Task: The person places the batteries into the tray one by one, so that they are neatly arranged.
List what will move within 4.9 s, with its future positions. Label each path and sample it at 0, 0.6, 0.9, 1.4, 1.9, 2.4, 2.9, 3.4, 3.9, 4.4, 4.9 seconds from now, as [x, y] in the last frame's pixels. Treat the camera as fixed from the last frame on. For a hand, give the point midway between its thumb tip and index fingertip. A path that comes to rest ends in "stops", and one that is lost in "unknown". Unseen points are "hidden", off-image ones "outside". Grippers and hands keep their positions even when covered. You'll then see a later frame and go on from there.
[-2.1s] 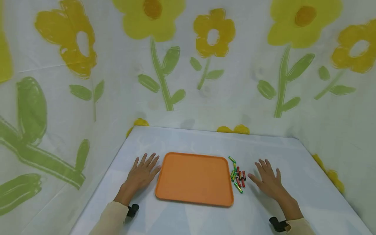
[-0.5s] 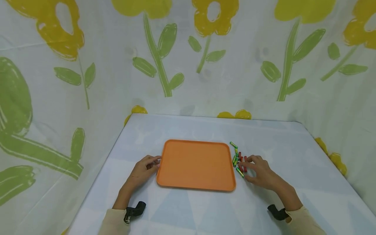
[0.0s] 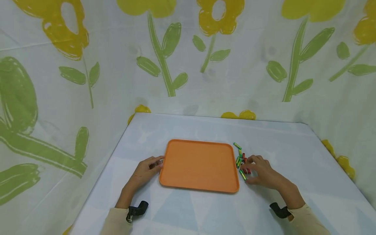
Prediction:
green battery: [243, 175] [233, 168] [223, 167] [209, 164] [200, 161] [192, 160] [186, 159] [180, 159] [176, 159] [173, 159] [170, 160]
right hand: [242, 177] [232, 172] [222, 171] [208, 167] [199, 165] [192, 164] [185, 163] [180, 163] [176, 163] [172, 163] [169, 163]

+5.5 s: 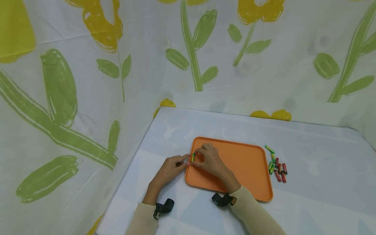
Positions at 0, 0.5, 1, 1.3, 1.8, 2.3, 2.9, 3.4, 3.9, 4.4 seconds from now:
green battery: [272, 170] [272, 170] [272, 170] [272, 170] [272, 170] [272, 170] [274, 167] [271, 164] [254, 164] [239, 164]
right hand: [191, 161] [192, 160] [213, 157] [232, 158] [258, 162] [271, 167] [272, 169] [269, 168] [252, 168] [237, 168]

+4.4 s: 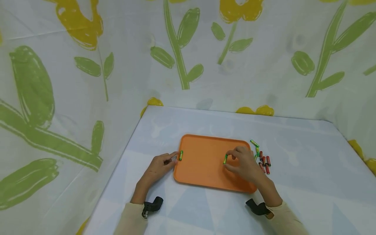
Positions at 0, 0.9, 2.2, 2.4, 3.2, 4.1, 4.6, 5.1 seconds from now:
green battery: [226, 159] [211, 158] [195, 156] [192, 156] [186, 156] stops
right hand: [224, 163] [209, 162] [193, 160] [191, 160] [185, 159] [182, 158] [191, 152] [216, 148]

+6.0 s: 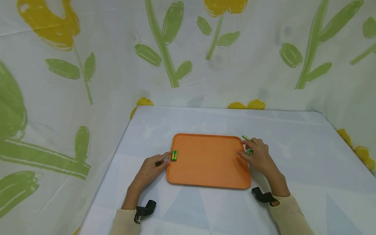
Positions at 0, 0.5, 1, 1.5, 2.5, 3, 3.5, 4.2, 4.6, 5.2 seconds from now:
green battery: [248, 152] [248, 152] [249, 152] [249, 152] [240, 150] [233, 150] [228, 151] [223, 152] [220, 152] [215, 152]
right hand: [239, 150] [247, 151] [249, 154] [249, 153] [239, 153] [232, 154] [228, 154] [223, 154] [219, 155] [215, 155]

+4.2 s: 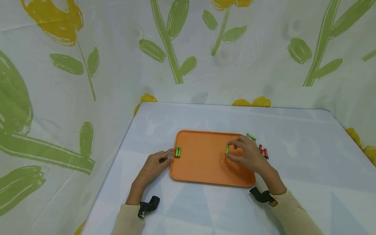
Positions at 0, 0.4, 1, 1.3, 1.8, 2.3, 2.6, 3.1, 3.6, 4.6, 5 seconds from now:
green battery: [227, 149] [224, 150] [220, 150] [217, 151] [214, 153] [213, 154] [211, 153] [207, 154] [205, 154] [197, 155] [193, 155]
right hand: [227, 152] [223, 153] [219, 153] [217, 154] [213, 155] [211, 157] [210, 157] [206, 157] [203, 157] [195, 158] [192, 158]

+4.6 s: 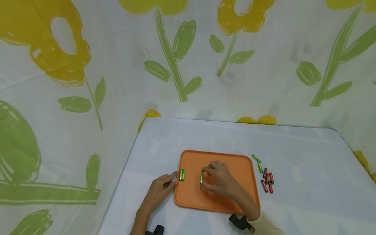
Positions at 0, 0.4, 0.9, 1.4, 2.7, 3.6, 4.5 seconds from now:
green battery: [201, 178] [198, 178] [195, 176] [189, 176] stops
right hand: [200, 180] [197, 180] [194, 179] [188, 179] [192, 177] [245, 164] [259, 167]

